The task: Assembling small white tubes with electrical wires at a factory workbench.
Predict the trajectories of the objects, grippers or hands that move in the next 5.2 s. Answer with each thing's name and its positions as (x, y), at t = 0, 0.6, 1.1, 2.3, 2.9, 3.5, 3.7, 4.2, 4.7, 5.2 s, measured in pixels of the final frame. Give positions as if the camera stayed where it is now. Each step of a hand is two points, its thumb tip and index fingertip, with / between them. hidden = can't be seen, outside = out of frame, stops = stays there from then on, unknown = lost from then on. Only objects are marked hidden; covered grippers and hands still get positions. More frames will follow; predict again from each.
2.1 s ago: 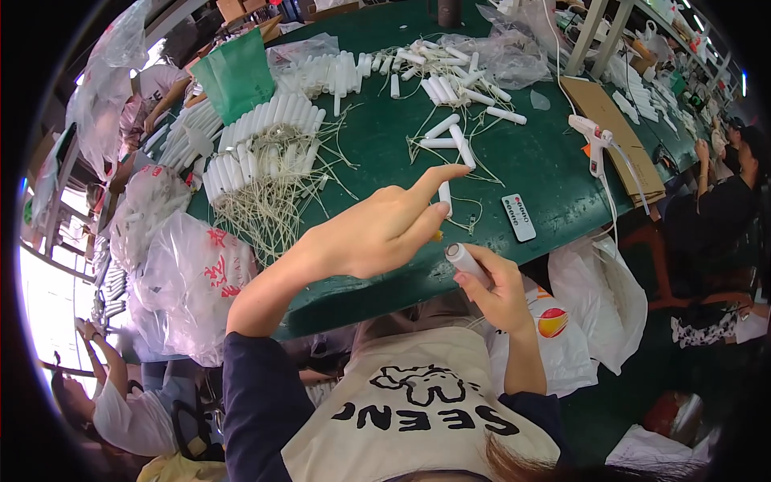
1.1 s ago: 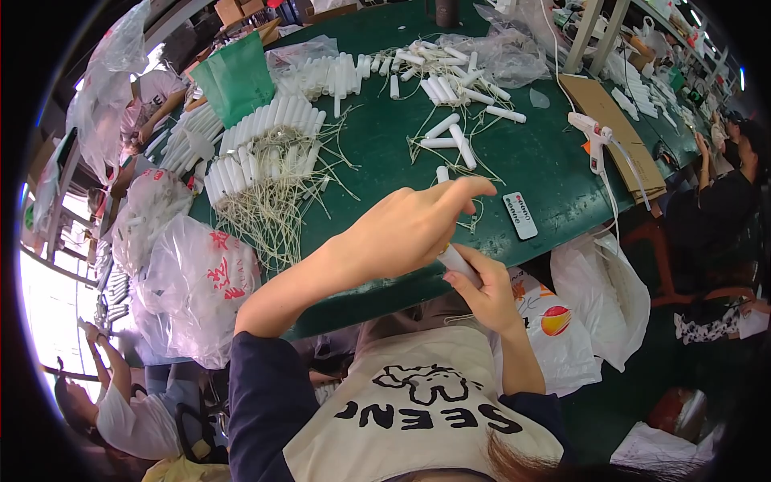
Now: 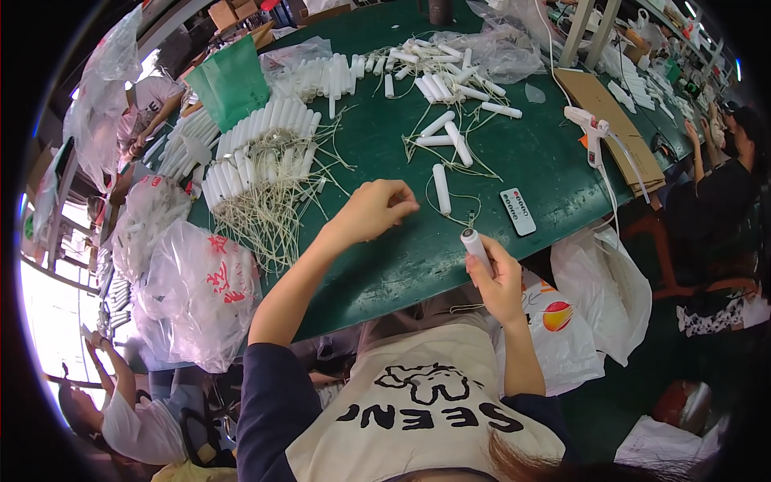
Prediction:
white plastic candle tube: (476, 249) (469, 266) (462, 275) (455, 280) (454, 279) (452, 274) (454, 277) (453, 278) (453, 272) (459, 262)
small remote control: (518, 211) (518, 211) (518, 211) (526, 244) (529, 227) (519, 306) (517, 306) (531, 202) stops
brass rod with white flame-shaped tip: hidden (407, 273) (436, 272) (432, 279) (431, 278) (429, 276) (427, 278) (424, 279) (419, 278) (404, 274)
left hand: (414, 212)/(406, 211) (456, 250)/(463, 251) (450, 267)/(459, 274) (446, 276)/(454, 283) (445, 275)/(453, 282) (444, 269)/(450, 277) (446, 273)/(452, 281) (446, 273)/(452, 280) (445, 267)/(451, 275) (440, 252)/(449, 259)
right hand: (468, 256)/(467, 238) (456, 275)/(458, 254) (496, 235)/(504, 226) (532, 218)/(518, 225) (534, 205)/(522, 216) (509, 291)/(514, 308) (507, 289)/(511, 307) (533, 183)/(537, 184) (537, 176)/(539, 171) (456, 283)/(455, 263)

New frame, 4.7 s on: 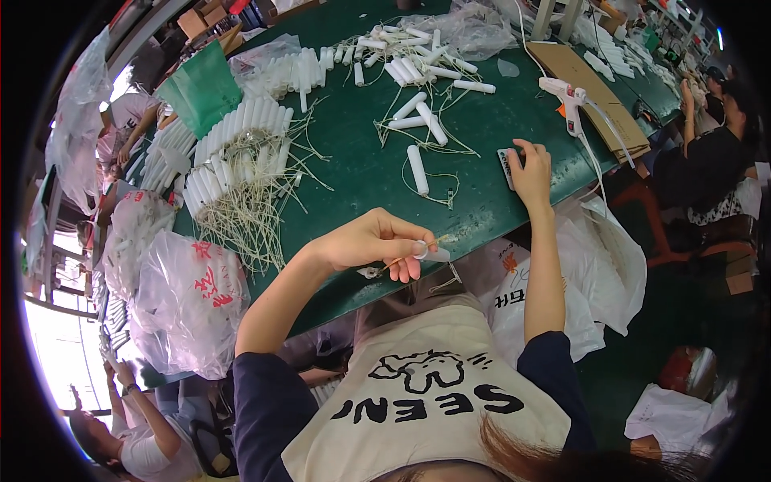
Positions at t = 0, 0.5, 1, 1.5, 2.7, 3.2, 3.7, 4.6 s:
white plastic candle tube: (432, 253) (440, 242) (464, 239) (451, 250) (458, 241) (412, 251) (174, 150) hidden
brass rod with white flame-shaped tip: (398, 261) (383, 259) (378, 241) (374, 225) stops
pair of yellow batteries: hidden hidden hidden hidden hidden (377, 242) (151, 147) hidden
left hand: (424, 248)/(432, 255) (418, 234)/(428, 240) (394, 210)/(391, 201) (441, 218)/(446, 247) (429, 223)/(433, 242) (401, 257)/(405, 242) (170, 144)/(163, 163) (203, 129)/(192, 143)
right hand: (514, 150)/(516, 144) (439, 264)/(436, 244) (461, 246)/(461, 228) (457, 255)/(443, 236) (463, 250)/(462, 223) (404, 288)/(426, 219) (444, 240)/(441, 221) (452, 241)/(449, 235)

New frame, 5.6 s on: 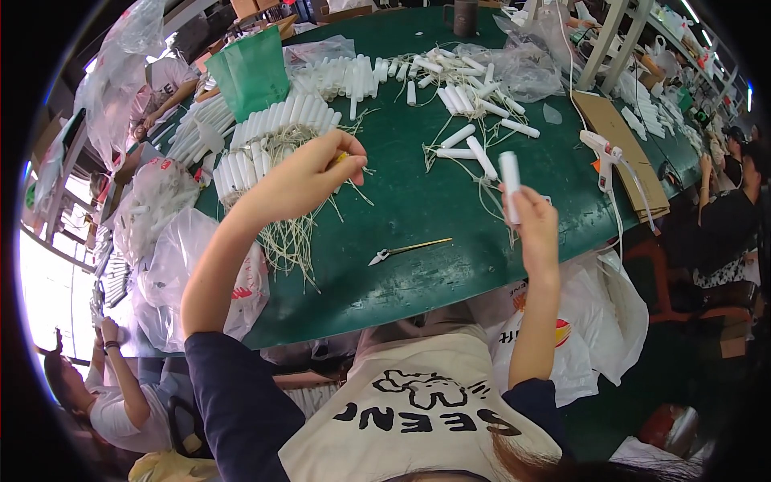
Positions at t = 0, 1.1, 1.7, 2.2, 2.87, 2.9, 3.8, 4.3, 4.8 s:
pair of yellow batteries: (341, 158) (472, 173) (439, 167) (445, 193) (446, 197) (447, 197) (457, 196) (457, 194) (466, 205)
white plastic candle tube: (511, 186) (525, 233) (477, 239) (483, 234) stops
white plastic candle tube: (482, 158) (482, 158) (475, 153) (475, 165) (477, 183) (477, 184) (480, 189) stops
left hand: (361, 159)/(360, 162) (480, 185)/(478, 174) (458, 177)/(455, 171) (452, 194)/(455, 188) (466, 205)/(464, 203) (468, 207)/(464, 204) (474, 212)/(470, 212) (476, 211)/(474, 211) (482, 224)/(481, 221)
right hand: (511, 195)/(500, 189) (528, 249)/(505, 235) (483, 250)/(482, 235) (490, 227)/(493, 219) (481, 214)/(483, 209) (482, 214)/(484, 209) (488, 219)/(489, 213) (489, 217)/(490, 212) (497, 223)/(497, 219)

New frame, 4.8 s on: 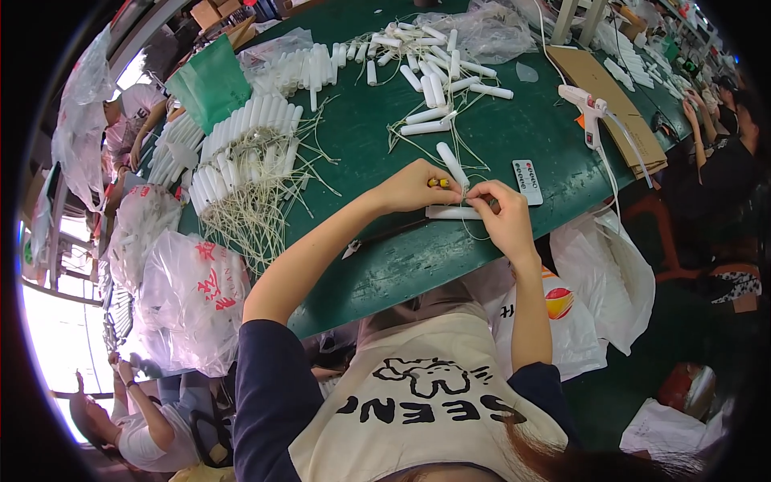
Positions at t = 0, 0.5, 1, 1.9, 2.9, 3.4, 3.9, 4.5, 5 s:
pair of yellow batteries: (438, 182) (437, 183) (443, 170) (445, 169) (427, 153) (438, 171) (430, 165) (409, 145) (422, 156)
white plastic candle tube: (453, 165) (450, 162) (451, 159) (458, 165) (452, 161) (454, 164) (448, 160) (441, 163) (436, 176)
left hand: (457, 200)/(458, 196) (456, 199)/(457, 195) (464, 178)/(462, 188) (464, 178)/(461, 187) (450, 159)/(447, 171) (458, 194)/(445, 174) (441, 166)/(439, 158) (430, 149)/(430, 141) (444, 166)/(435, 154)
right hand: (475, 197)/(474, 192) (472, 187)/(468, 180) (472, 187)/(473, 184) (484, 180)/(481, 177) (500, 173)/(498, 168) (493, 168)/(491, 163) (499, 161)/(494, 156) (493, 142)/(490, 135) (467, 154)/(466, 145)

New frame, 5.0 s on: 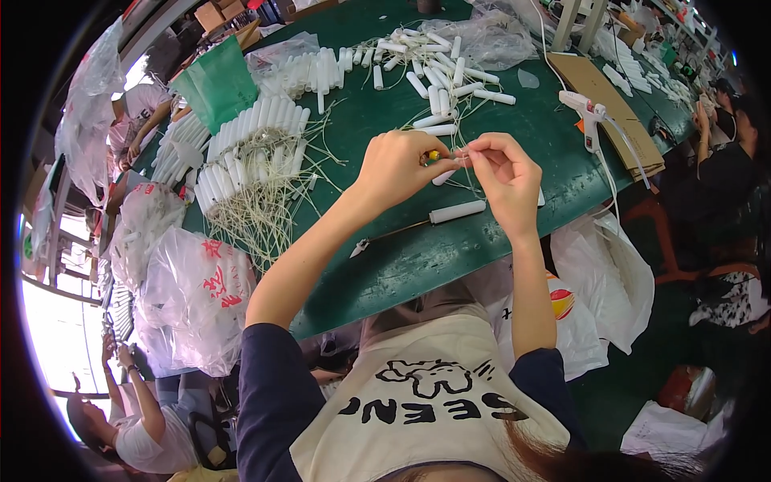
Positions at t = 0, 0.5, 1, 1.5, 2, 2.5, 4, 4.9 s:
pair of yellow batteries: (430, 157) (434, 177) (387, 192) (329, 184) (262, 178) (288, 120) (381, 134) (416, 160)
white plastic candle tube: (457, 212) (454, 207) (449, 212) (388, 217) (373, 201) (355, 182) (378, 182) (378, 182)
white plastic candle tube: (443, 176) (445, 164) (433, 189) (351, 148) (349, 197) (343, 122) (403, 124) (436, 142)
white plastic candle tube: (436, 130) (436, 130) (436, 130) (436, 130) (442, 107) (447, 83) (490, 169) (527, 154)
left hand: (451, 167)/(442, 155) (438, 171)/(432, 167) (411, 194)/(409, 184) (305, 138)/(314, 136) (294, 170)/(304, 166) (315, 104)/(321, 103) (399, 140)/(388, 131) (434, 164)/(416, 161)
right hand: (474, 155)/(473, 146) (497, 161)/(497, 152) (469, 166)/(460, 150) (444, 159)/(434, 147) (402, 150)/(393, 116) (452, 81)/(450, 65) (470, 145)/(469, 138) (522, 108)/(508, 111)

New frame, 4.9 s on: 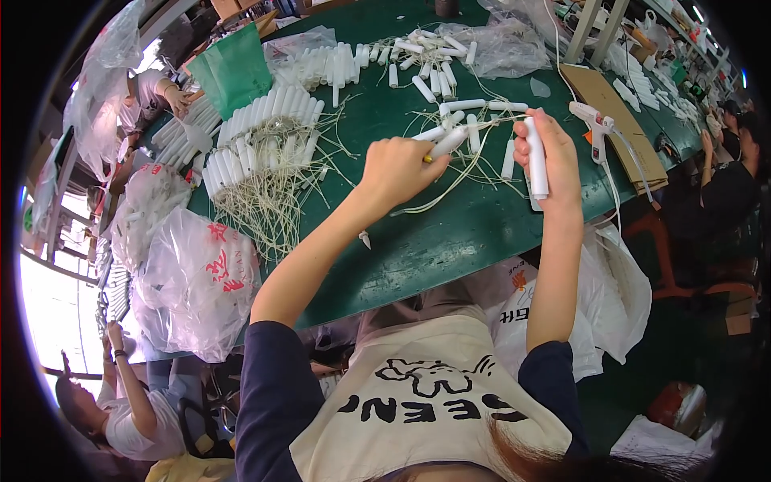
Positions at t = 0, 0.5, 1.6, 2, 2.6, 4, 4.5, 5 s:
pair of yellow batteries: (428, 158) hidden (435, 182) hidden hidden (428, 179) (430, 176) (434, 190)
white plastic candle tube: (448, 142) (446, 166) (446, 181) (440, 183) (429, 188) hidden hidden hidden
white plastic candle tube: (536, 159) (499, 159) (559, 201) (562, 201) (400, 187) (426, 220) stops
left hand: (444, 163)/(427, 159) (445, 185)/(418, 181) (449, 188)/(448, 170) (460, 190)/(462, 175) (436, 141)/(420, 168) (458, 196)/(455, 193) (455, 191)/(453, 186) (452, 204)/(449, 199)
right hand: (535, 114)/(521, 116) (481, 153)/(483, 148) (579, 137)/(560, 143) (566, 145)/(553, 148) (481, 198)/(488, 166) (474, 197)/(473, 187) (474, 204)/(475, 197) (477, 196)/(474, 192)

